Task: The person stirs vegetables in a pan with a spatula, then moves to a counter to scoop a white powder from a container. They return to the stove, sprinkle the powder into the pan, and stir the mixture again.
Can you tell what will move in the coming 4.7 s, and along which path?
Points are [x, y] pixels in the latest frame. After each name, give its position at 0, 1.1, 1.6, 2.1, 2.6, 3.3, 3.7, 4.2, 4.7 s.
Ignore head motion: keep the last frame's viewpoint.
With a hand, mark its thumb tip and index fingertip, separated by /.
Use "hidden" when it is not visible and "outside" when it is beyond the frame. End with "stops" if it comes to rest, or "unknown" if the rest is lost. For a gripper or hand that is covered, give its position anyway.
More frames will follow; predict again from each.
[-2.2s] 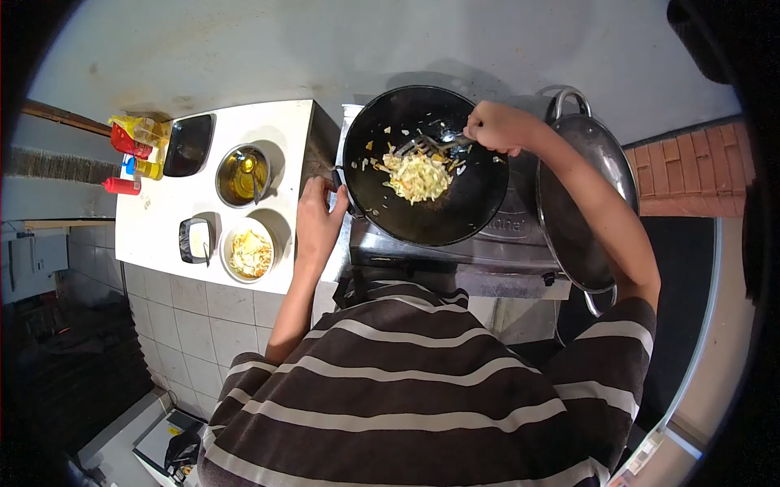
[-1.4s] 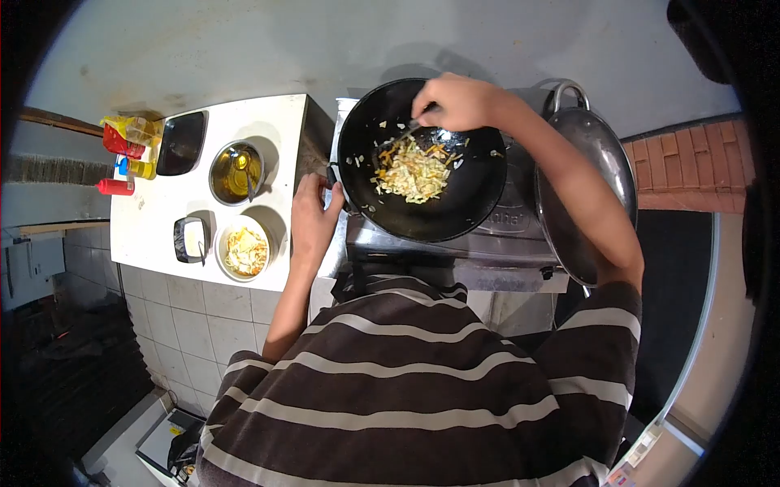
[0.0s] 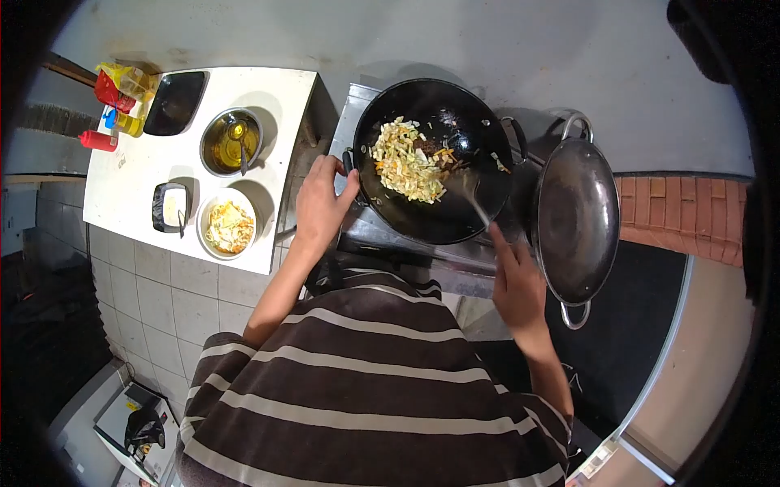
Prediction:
metal slotted spatula: [474, 201] [427, 214] [463, 112] [433, 103] [433, 86] [441, 125] [527, 137] [529, 163] [522, 174]
right hand: [500, 262]/[498, 223] [435, 273]/[443, 234] [489, 120]/[478, 105] [460, 109]/[446, 96] [463, 91]/[449, 77] [465, 129]/[457, 118] [559, 166]/[556, 152] [544, 220]/[547, 198] [538, 218]/[539, 199]

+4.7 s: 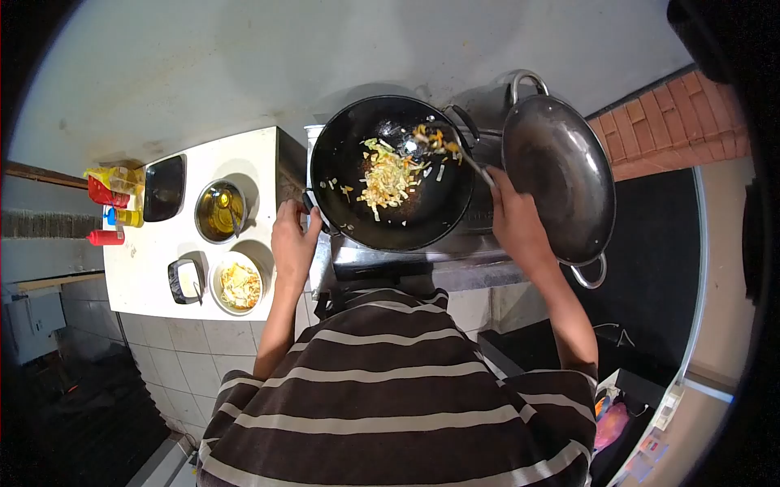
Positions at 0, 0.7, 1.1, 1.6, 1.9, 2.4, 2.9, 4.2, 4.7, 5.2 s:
metal slotted spatula: [463, 155] [437, 175] [393, 130] [337, 149] [364, 145] [439, 118] [400, 169] [334, 145] [419, 147] [337, 120]
right hand: [494, 191]/[490, 172] [479, 194]/[472, 181] [425, 108]/[414, 107] [362, 128]/[354, 128] [388, 128]/[375, 125] [459, 101]/[455, 104] [440, 202]/[432, 179] [374, 137]/[351, 136] [473, 182]/[453, 158] [373, 133]/[356, 121]

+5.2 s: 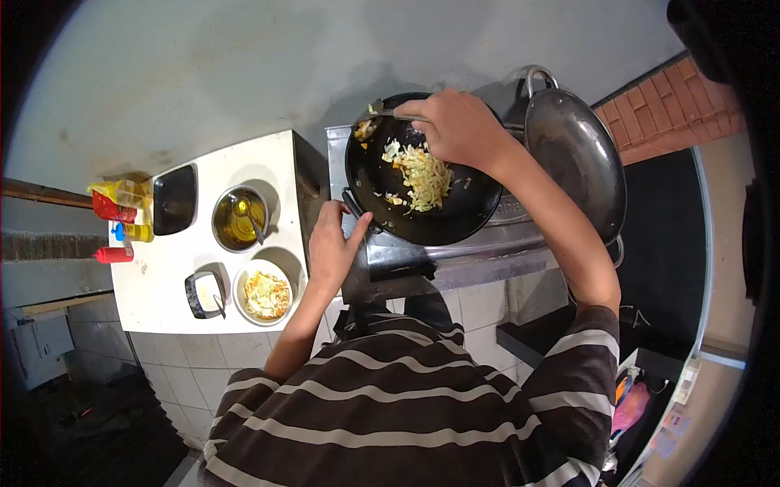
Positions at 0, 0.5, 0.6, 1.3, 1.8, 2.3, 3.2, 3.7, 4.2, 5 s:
metal slotted spatula: [385, 113] [442, 130] [446, 126] [470, 137] [460, 141] [458, 147] [467, 156] [489, 154] [496, 155] [517, 162]
left hand: [368, 215]/[345, 215] [368, 214]/[344, 214] [367, 215]/[345, 215] [367, 216]/[347, 218] [367, 214]/[347, 217] [366, 216]/[346, 218] [369, 217]/[346, 215] [444, 189]/[454, 153] stops
right hand: [423, 126]/[404, 114] [495, 173]/[488, 143] [496, 168]/[493, 143] [498, 173]/[497, 147] [503, 185]/[487, 149] [489, 189]/[469, 155] [498, 187]/[490, 167] [523, 178]/[509, 176] [527, 177]/[516, 174] [537, 182]/[529, 171]

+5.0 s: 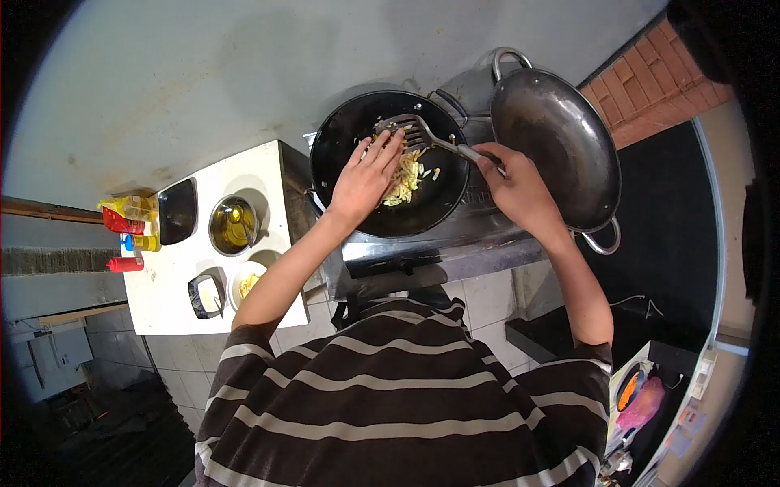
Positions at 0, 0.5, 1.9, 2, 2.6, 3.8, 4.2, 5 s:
metal slotted spatula: [439, 141] [448, 134] [411, 148] [405, 155] [407, 220] [559, 446] hidden hidden
left hand: [397, 178]/[400, 148] [399, 190]/[394, 174] [312, 239]/[304, 242] [307, 243]/[300, 248] [311, 255]/[307, 252] [530, 474]/[545, 475] [625, 398]/[635, 392] [652, 372]/[657, 367]
right hand: [481, 161]/[477, 151] [489, 158]/[485, 149] [452, 163]/[447, 146] [453, 181]/[447, 162] [437, 265]/[435, 234] [552, 457]/[554, 439] [652, 423]/[655, 420] [703, 375]/[700, 376]

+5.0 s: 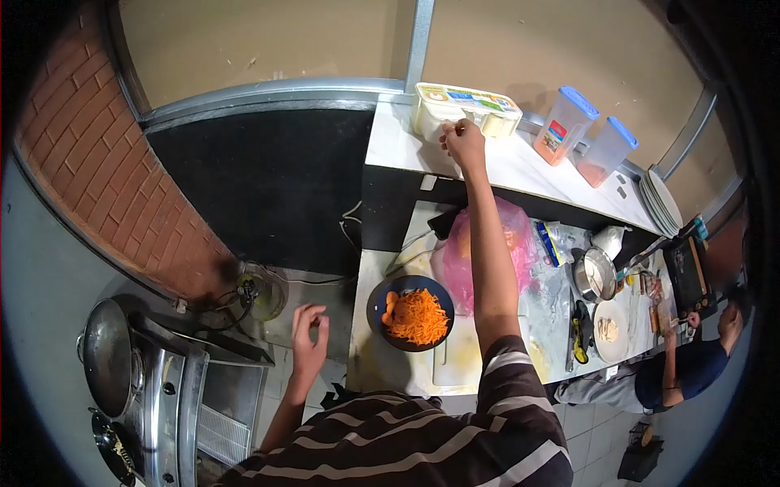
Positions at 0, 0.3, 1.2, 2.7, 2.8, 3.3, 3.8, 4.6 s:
white lidded seasoning container: [444, 122] [455, 149] [493, 305] [497, 316] [496, 312] [493, 331] [499, 347] [503, 345]
small white plastic spoon: hidden hidden hidden [533, 282] [529, 279] [517, 312] [516, 325] [520, 325]
left hand: [325, 321]/[321, 308] [391, 273]/[376, 240] [504, 324]/[481, 288] [503, 330]/[483, 304] [504, 326]/[484, 301] [502, 342]/[485, 319] [501, 369]/[489, 337] [511, 326]/[510, 319]
right hand: [445, 126]/[447, 133] [468, 158]/[469, 169] [528, 312]/[535, 276] [537, 293]/[547, 279] [532, 293]/[545, 282] [521, 340]/[545, 325] [516, 334]/[523, 319] [519, 336]/[532, 328]

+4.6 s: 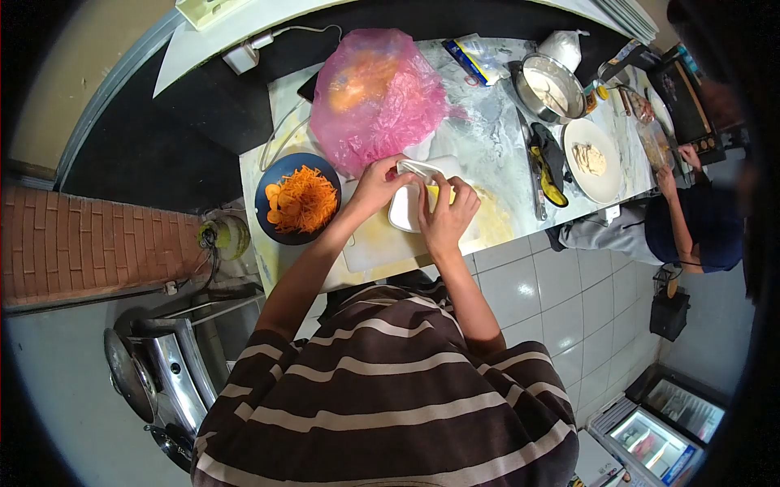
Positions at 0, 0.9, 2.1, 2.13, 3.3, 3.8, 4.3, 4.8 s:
white lidded seasoning container: [407, 205] [409, 200] [408, 203] [408, 203] [412, 203] [412, 203] [414, 204] [398, 174]
small white plastic spoon: [418, 172] [417, 168] [414, 170] [413, 170] [462, 219] [455, 213] [461, 200] [441, 164]
left hand: [413, 176]/[411, 167] [411, 172]/[407, 163] [404, 174]/[405, 163] [404, 174]/[405, 164] [397, 244]/[369, 186] [416, 232]/[396, 174] [421, 228]/[404, 182] [416, 199]/[379, 149]
right hand: [424, 187]/[436, 172] [427, 182]/[433, 167] [423, 187]/[431, 170] [423, 187]/[431, 172] [459, 209]/[450, 206] [446, 207]/[450, 206] [467, 196]/[457, 199] [447, 163]/[450, 163]

